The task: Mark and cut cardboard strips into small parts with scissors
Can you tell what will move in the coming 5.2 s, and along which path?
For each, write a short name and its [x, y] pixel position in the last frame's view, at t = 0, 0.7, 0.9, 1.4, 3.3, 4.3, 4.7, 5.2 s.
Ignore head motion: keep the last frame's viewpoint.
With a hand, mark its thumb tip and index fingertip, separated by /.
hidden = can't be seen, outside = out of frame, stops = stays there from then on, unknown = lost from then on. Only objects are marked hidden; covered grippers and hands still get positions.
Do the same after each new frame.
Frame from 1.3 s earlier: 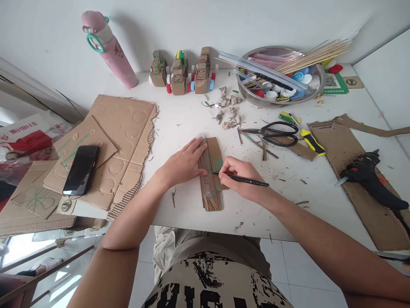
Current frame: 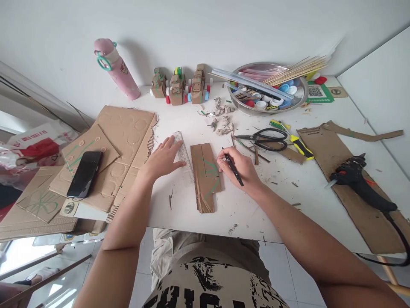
cardboard strip with green markings: [206, 176] [199, 174] [199, 173] [195, 179] [200, 139] [196, 139] [212, 150] [219, 154]
clear plastic ruler: [184, 158] [194, 189] stops
black marker pen: [233, 169] [237, 170] [242, 174] [203, 186] stops
black-handled scissors: [261, 139] [261, 139] [261, 139] [261, 139] [268, 131] [224, 178] [227, 178] [227, 186]
left hand: [182, 162]/[181, 143] [202, 155]/[200, 137] [203, 149]/[192, 131] [205, 155]/[202, 139] [192, 130]/[185, 142] [197, 134]/[185, 149] [212, 152]/[199, 167] [213, 152]/[200, 169]
right hand: [214, 161]/[219, 161] [214, 161]/[225, 154] [219, 157]/[224, 153] [220, 153]/[217, 155] [253, 135]/[259, 142] [221, 173]/[215, 180] [213, 170]/[220, 178] [216, 183]/[221, 184]

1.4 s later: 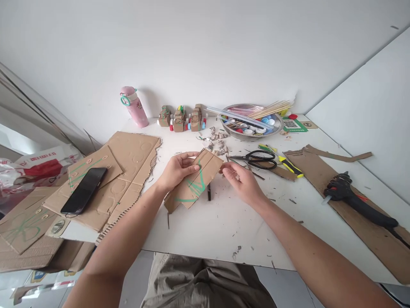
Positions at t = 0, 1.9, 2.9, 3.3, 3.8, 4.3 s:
cardboard strip with green markings: [195, 181] [199, 146] [196, 140] [208, 149] [214, 153] [214, 152]
black-handled scissors: [254, 159] [258, 152] [221, 185] [224, 184] [224, 191] [226, 190]
left hand: [203, 167]/[201, 156] [192, 149]/[186, 158] [196, 150]/[185, 163] [210, 164]/[198, 180] [211, 166]/[200, 181] [209, 165]/[202, 181]
right hand: [217, 168]/[215, 172] [246, 157]/[253, 164] [218, 180]/[214, 195] [211, 178]/[219, 192] [214, 187]/[220, 198] [217, 188]/[222, 196]

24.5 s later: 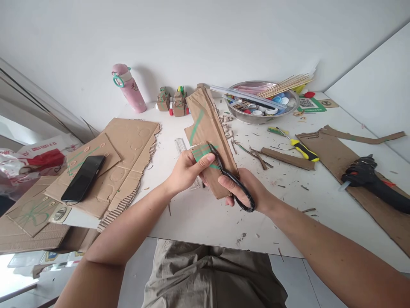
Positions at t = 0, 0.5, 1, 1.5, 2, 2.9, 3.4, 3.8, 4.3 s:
cardboard strip with green markings: [210, 141] [214, 144] [215, 144] [218, 144] [223, 148] [227, 151] [228, 152] [292, 95] [217, 159]
black-handled scissors: [229, 177] [232, 181] [231, 180] [234, 181] [236, 180] [238, 181] [239, 180] [268, 140] [239, 180]
small green-marked cardboard piece: hidden hidden hidden hidden hidden hidden hidden [225, 187] [191, 160]
left hand: [222, 153]/[210, 172] [228, 159]/[213, 178] [230, 159]/[214, 177] [235, 164]/[215, 182] [241, 170]/[217, 183] [240, 174]/[221, 188] [242, 174]/[221, 187] [241, 175]/[223, 186] [206, 146]/[196, 152]
right hand: [210, 178]/[219, 191] [215, 180]/[209, 191] [219, 180]/[203, 188] [221, 180]/[212, 188] [221, 179]/[211, 185] [225, 182]/[220, 187] [225, 180]/[221, 189] [253, 135]/[247, 153] [229, 177]/[230, 194]

